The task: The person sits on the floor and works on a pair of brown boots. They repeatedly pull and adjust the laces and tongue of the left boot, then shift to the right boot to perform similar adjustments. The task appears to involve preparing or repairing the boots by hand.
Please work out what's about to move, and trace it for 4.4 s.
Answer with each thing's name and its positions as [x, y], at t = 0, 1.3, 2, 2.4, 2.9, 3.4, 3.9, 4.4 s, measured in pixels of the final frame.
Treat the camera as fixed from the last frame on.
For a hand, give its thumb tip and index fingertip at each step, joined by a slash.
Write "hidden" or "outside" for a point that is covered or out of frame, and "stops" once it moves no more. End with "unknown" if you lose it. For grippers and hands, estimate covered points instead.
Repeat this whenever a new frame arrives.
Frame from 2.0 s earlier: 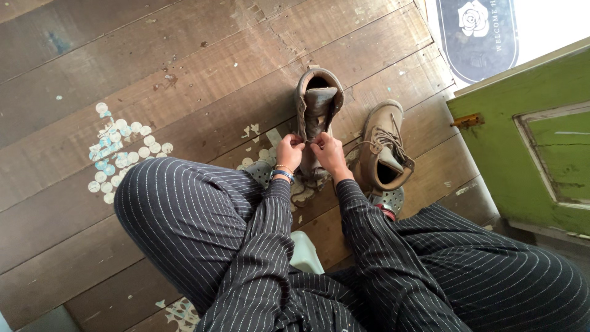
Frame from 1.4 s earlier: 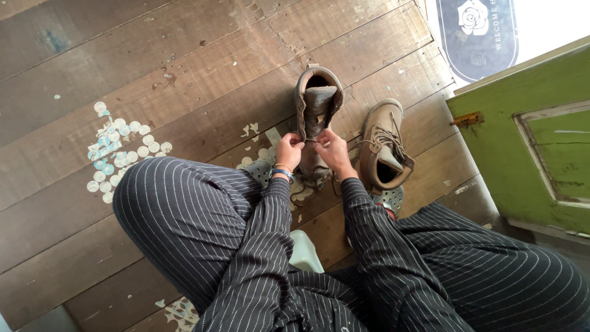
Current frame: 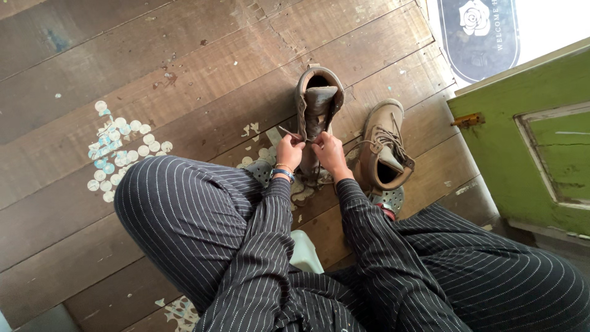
loose brown shoelace: [304, 139] [311, 139] [312, 140] [311, 140] [313, 141] [331, 150] [329, 167] [361, 117]
left hand: [304, 143]/[300, 138] [304, 143]/[300, 138] [303, 143]/[299, 139] [303, 144]/[300, 139] [303, 144]/[300, 140] [301, 149]/[301, 148] [311, 165]/[316, 152] [316, 131]/[318, 134]
right hand: [313, 145]/[318, 141] [317, 142]/[325, 139] [321, 143]/[325, 142] [316, 143]/[321, 142] [320, 142]/[326, 143] [339, 154]/[341, 149] [327, 158]/[328, 154] [405, 95]/[403, 93]

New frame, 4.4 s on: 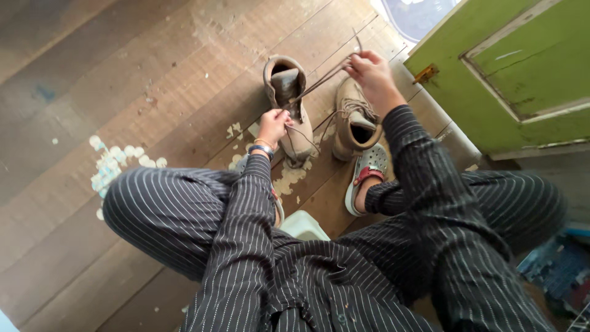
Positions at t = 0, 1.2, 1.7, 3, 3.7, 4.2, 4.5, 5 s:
brown boot with open tongue: [289, 109] [284, 116] [284, 116] [298, 70] [313, 53] stops
laced brown boot: [355, 122] [355, 122] [355, 122] [355, 122] [356, 101] [345, 116] [341, 124] [335, 142]
loose brown shoelace: [319, 85] [327, 15] [315, 24] [317, 31] [335, 48] stops
threaded brown shoelace: [355, 108] [355, 108] [355, 108] [355, 108] [368, 70] [410, 58] stops
left hand: [286, 113]/[289, 116] [307, 51]/[309, 45] [301, 62]/[301, 52] [283, 48]/[286, 45] [334, 100]/[326, 102] [332, 108]/[330, 109] [323, 128]/[317, 127] [317, 130]/[322, 123]
right hand: [354, 55]/[352, 55] [330, 49]/[333, 42] [324, 63]/[323, 56] [316, 94]/[308, 79] [373, 91]/[374, 89] [364, 123]/[360, 114] [344, 135]/[350, 122] [353, 135]/[347, 129]

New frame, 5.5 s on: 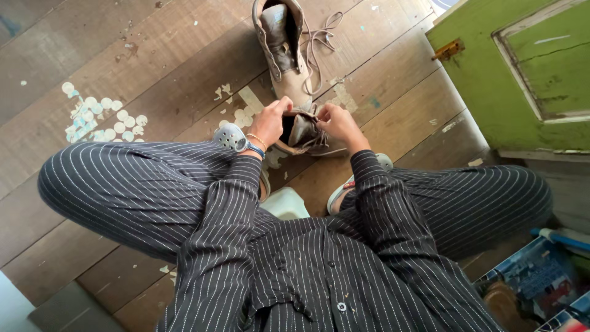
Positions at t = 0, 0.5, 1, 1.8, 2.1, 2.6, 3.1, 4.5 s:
laced brown boot: [306, 132] [304, 133] [297, 129] [292, 129] [291, 130] [291, 132] [288, 132] [286, 133]
threaded brown shoelace: [321, 135] [298, 118] [294, 119] [281, 117] [281, 119] [283, 120] [277, 117] [275, 120]
left hand: [278, 115]/[289, 107] [299, 121]/[301, 112] [292, 117]/[296, 108] [297, 113]/[298, 107] stops
right hand: [319, 125]/[321, 118] [311, 121]/[316, 117] [313, 126]/[313, 122] [310, 120]/[309, 122] [311, 122]/[312, 124] [309, 116]/[309, 119] [311, 120]/[309, 122] [311, 123]/[312, 126]

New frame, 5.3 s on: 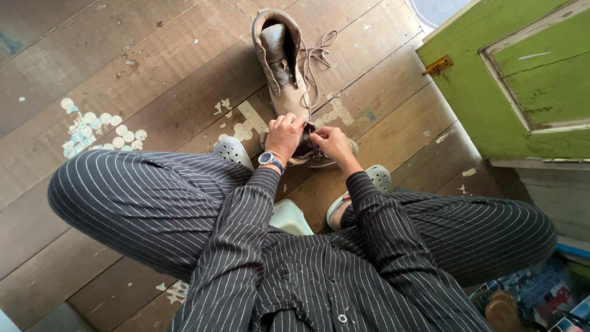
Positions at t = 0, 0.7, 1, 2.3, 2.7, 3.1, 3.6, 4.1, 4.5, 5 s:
threaded brown shoelace: [313, 139] [313, 140] [313, 141] [313, 145] [319, 148] [317, 147] [324, 145] [320, 149] [315, 149] [317, 143]
right hand: [312, 136]/[315, 136] [312, 137]/[314, 140] [312, 132]/[313, 133] [311, 143]/[314, 144] [317, 133]/[317, 135] [311, 138]/[314, 142] [332, 128]/[333, 133] [318, 136]/[318, 134] [310, 151]/[308, 149] [318, 135]/[318, 131]

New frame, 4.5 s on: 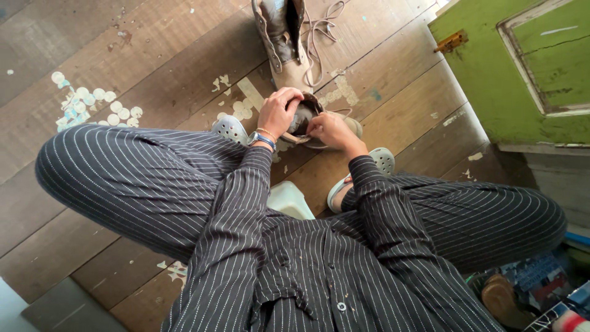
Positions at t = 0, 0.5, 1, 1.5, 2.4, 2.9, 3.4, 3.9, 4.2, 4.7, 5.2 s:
threaded brown shoelace: [317, 131] [320, 124] [315, 131] [312, 133] [313, 131] [316, 130] [317, 128] [323, 118] [328, 114] [321, 120] [318, 122]
right hand: [312, 133]/[310, 130] [321, 116]/[321, 112] [307, 133]/[307, 126] [310, 131]/[306, 122] [308, 132]/[305, 124] [313, 126]/[314, 119] [315, 125]/[315, 119] [332, 103]/[333, 101] [346, 101]/[346, 101] [321, 113]/[324, 110] [316, 121]/[319, 117]

